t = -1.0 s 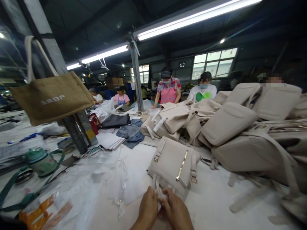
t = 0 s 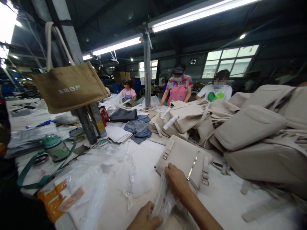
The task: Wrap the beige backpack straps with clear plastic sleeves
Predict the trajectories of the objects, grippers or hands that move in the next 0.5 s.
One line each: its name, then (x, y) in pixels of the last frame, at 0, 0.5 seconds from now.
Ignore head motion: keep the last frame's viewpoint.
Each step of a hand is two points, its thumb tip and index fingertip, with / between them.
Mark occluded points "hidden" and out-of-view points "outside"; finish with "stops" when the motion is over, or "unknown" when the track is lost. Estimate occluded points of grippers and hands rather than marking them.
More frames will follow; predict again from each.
right hand: (169, 175)/(165, 176) (177, 192)/(177, 193)

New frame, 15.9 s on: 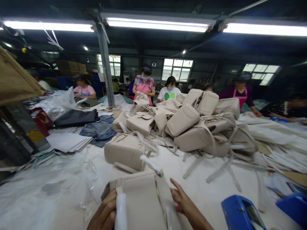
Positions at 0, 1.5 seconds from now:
beige backpack with wrapped buckles: (141, 201) (184, 175)
left hand: (118, 218)/(127, 205) (171, 211)/(169, 212)
right hand: (172, 188)/(169, 179) (205, 214)/(203, 219)

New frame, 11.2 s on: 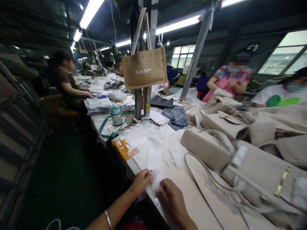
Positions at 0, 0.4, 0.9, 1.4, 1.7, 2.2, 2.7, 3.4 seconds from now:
long clear plastic sleeve: (155, 179) (163, 187) (162, 198) outside outside outside outside outside
left hand: (154, 178)/(155, 177) (154, 180)/(156, 177) (159, 180)/(158, 174) outside outside outside outside outside
right hand: (161, 189)/(162, 191) (179, 185)/(177, 191) unknown

